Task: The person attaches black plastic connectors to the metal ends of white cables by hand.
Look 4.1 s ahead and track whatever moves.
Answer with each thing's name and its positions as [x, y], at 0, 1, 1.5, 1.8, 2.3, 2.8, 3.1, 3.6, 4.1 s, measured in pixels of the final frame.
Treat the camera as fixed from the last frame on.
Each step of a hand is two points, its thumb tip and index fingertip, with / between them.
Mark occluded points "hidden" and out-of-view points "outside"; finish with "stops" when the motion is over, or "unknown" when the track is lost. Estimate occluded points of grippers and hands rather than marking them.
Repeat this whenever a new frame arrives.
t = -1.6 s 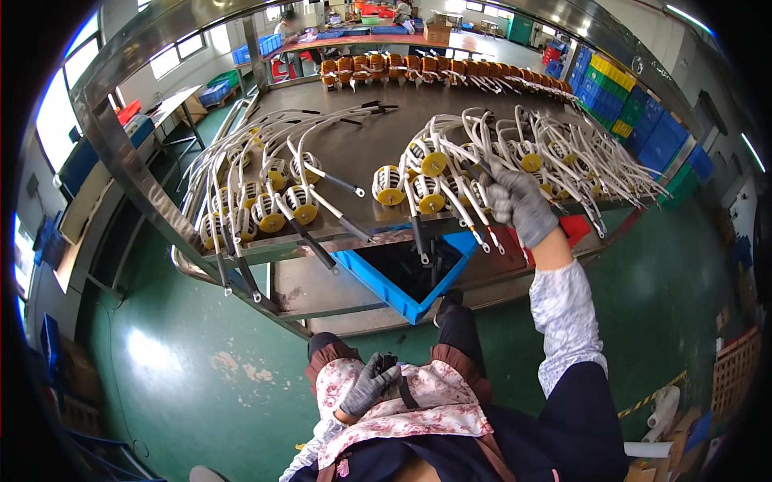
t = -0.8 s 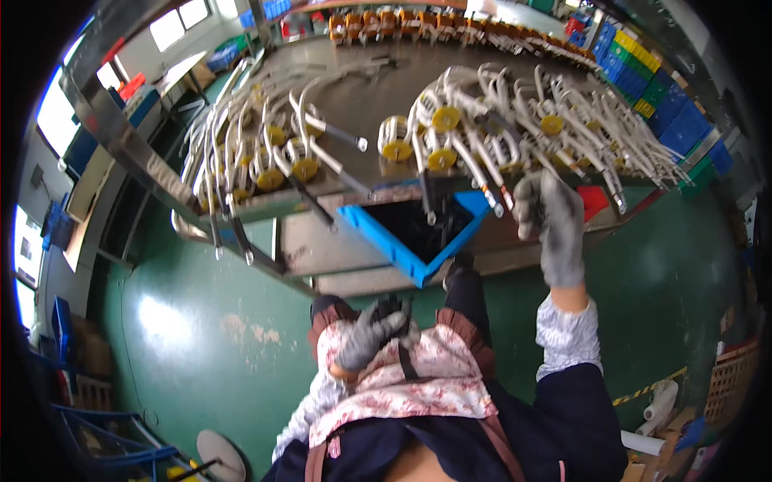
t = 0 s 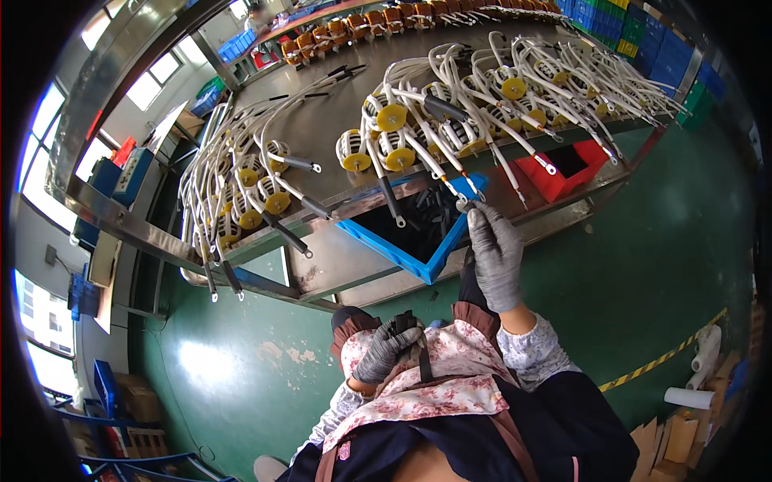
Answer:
bunch of black sleeves: [403, 324] [409, 329] [414, 332] [415, 331] [405, 317] [399, 293] [402, 298] [399, 319] [403, 324]
black connector sleeve: [468, 207] [440, 192] [440, 191] [436, 186] [433, 179] [438, 186] stops
black connector sleeve: hidden hidden hidden hidden hidden hidden [467, 263] [496, 200] [487, 184]
left hand: [415, 328]/[420, 331] [423, 334]/[427, 332] [425, 337]/[428, 333] [428, 338]/[432, 328] [409, 318]/[420, 314] [414, 298]/[420, 287] [409, 300]/[421, 295] [407, 320]/[419, 328] [414, 325]/[424, 332]
right hand: [479, 213]/[468, 202] [441, 197]/[431, 199] [449, 188]/[432, 200] [447, 172]/[435, 187] [448, 173]/[444, 196] [423, 282]/[414, 273] [474, 247]/[455, 237] [497, 199]/[475, 201] [481, 169]/[470, 187]

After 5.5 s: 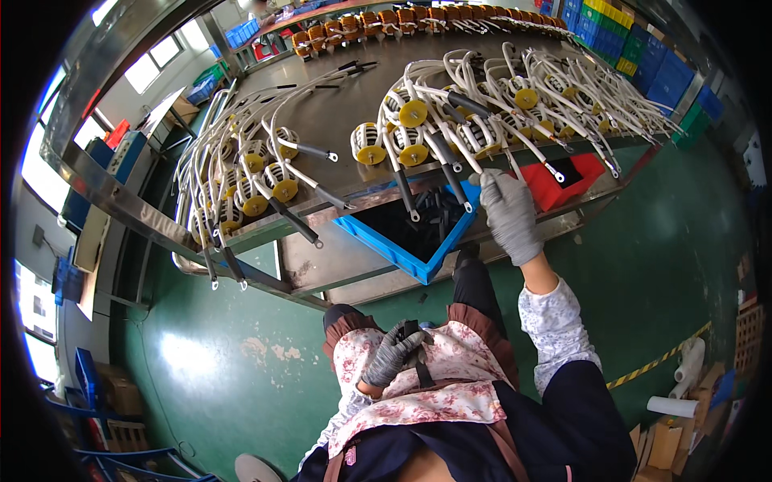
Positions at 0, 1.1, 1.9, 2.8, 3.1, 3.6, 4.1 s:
bunch of black sleeves: [409, 330] [414, 332] [422, 331] [428, 321] [418, 325] [429, 328] [440, 308]
black connector sleeve: hidden hidden hidden [534, 226] [525, 203] [514, 188] [513, 185]
left hand: [421, 331]/[428, 338] [424, 336]/[429, 343] [430, 335]/[438, 332] [438, 325]/[441, 319] [426, 331]/[435, 320] [436, 334]/[439, 331] [453, 317]/[450, 321]
right hand: [485, 171]/[471, 180] [510, 180]/[482, 197] [492, 352]/[492, 336] [536, 233]/[527, 221] [527, 206]/[517, 195] [526, 187]/[519, 207] [529, 191]/[519, 201]

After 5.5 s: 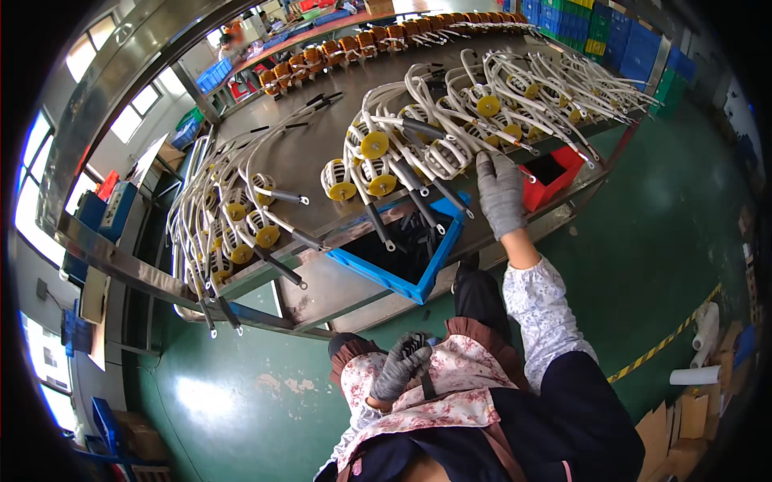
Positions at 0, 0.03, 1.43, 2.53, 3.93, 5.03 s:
bunch of black sleeves: [415, 345] [415, 345] [472, 215] [414, 303] [414, 311] [391, 338]
left hand: [426, 351]/[426, 336] [425, 351]/[427, 336] [486, 222]/[470, 181] [421, 308]/[419, 286] [434, 315]/[438, 313] [407, 342]/[405, 318]
right hand: [481, 157]/[478, 169] [483, 153]/[482, 166] [482, 142]/[478, 159] [472, 140]/[464, 154] [484, 143]/[467, 161] [496, 130]/[506, 127]

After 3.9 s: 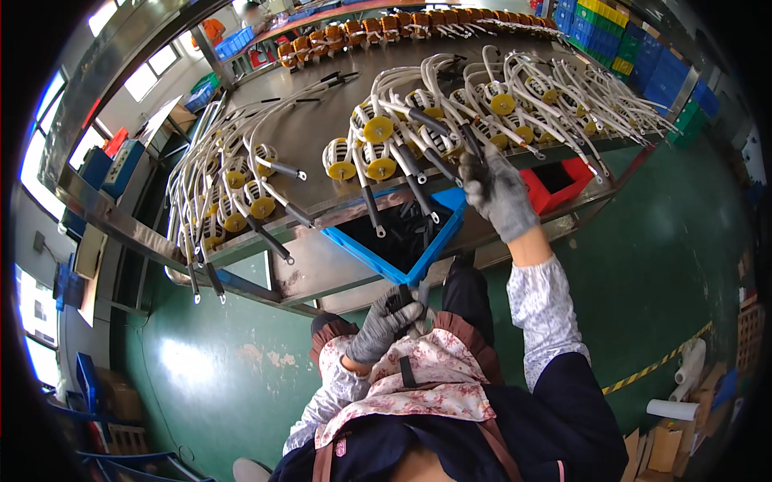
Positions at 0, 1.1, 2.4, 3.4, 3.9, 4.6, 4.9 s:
bunch of black sleeves: [399, 300] [374, 324] [365, 330] [373, 331] [372, 329] [375, 330] [394, 312]
left hand: [418, 308]/[423, 306] [388, 330]/[390, 306] [379, 336]/[379, 315] [387, 338]/[387, 315] [382, 334]/[382, 314] [384, 331]/[389, 329] [407, 317]/[413, 320]
right hand: [492, 141]/[473, 157] [507, 130]/[518, 128] [474, 102]/[479, 115] [473, 96]/[471, 115] [476, 101]/[478, 120] [474, 98]/[481, 119] [448, 261]/[454, 255]

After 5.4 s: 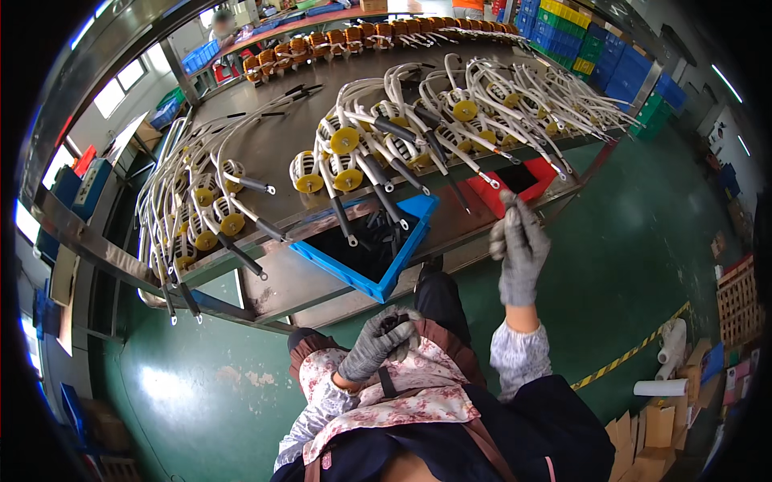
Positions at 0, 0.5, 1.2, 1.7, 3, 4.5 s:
bunch of black sleeves: [394, 324] [385, 331] [379, 337] [387, 336] [382, 337] [382, 344]
black connector sleeve: [508, 202] [500, 190] [458, 175] [477, 174] stops
black connector sleeve: hidden hidden hidden hidden [522, 166] [488, 149]
left hand: [409, 324]/[418, 318] [398, 333]/[404, 327] [392, 339]/[394, 330] [393, 339]/[404, 329] stops
right hand: [516, 215]/[505, 197] [499, 198]/[501, 178] [466, 166]/[456, 168] [482, 162]/[468, 182] [526, 170]/[528, 160] [482, 145]/[486, 162]

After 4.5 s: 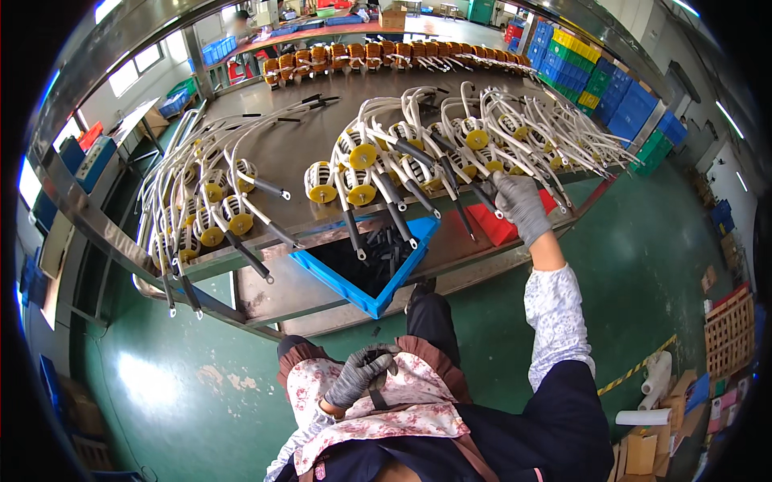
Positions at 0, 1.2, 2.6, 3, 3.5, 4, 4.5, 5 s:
bunch of black sleeves: [376, 358] [389, 333] [373, 350] [375, 353] [375, 355] [375, 360] stops
black connector sleeve: [496, 178] hidden [540, 185] [529, 187] [532, 194] [541, 199] [521, 190] [523, 189]
left hand: [386, 356]/[397, 350] [400, 337]/[411, 333] [382, 354]/[390, 345] [385, 357]/[393, 347] [383, 358]/[392, 349] [386, 364]/[394, 354] [392, 367]/[400, 356] [392, 367]/[398, 356]
right hand: [490, 174]/[492, 190] [402, 338]/[399, 320] [541, 181]/[545, 181] [528, 187]/[531, 190] [531, 187]/[532, 196] [528, 190]/[525, 194] [516, 194]/[526, 199] [530, 181]/[519, 190]

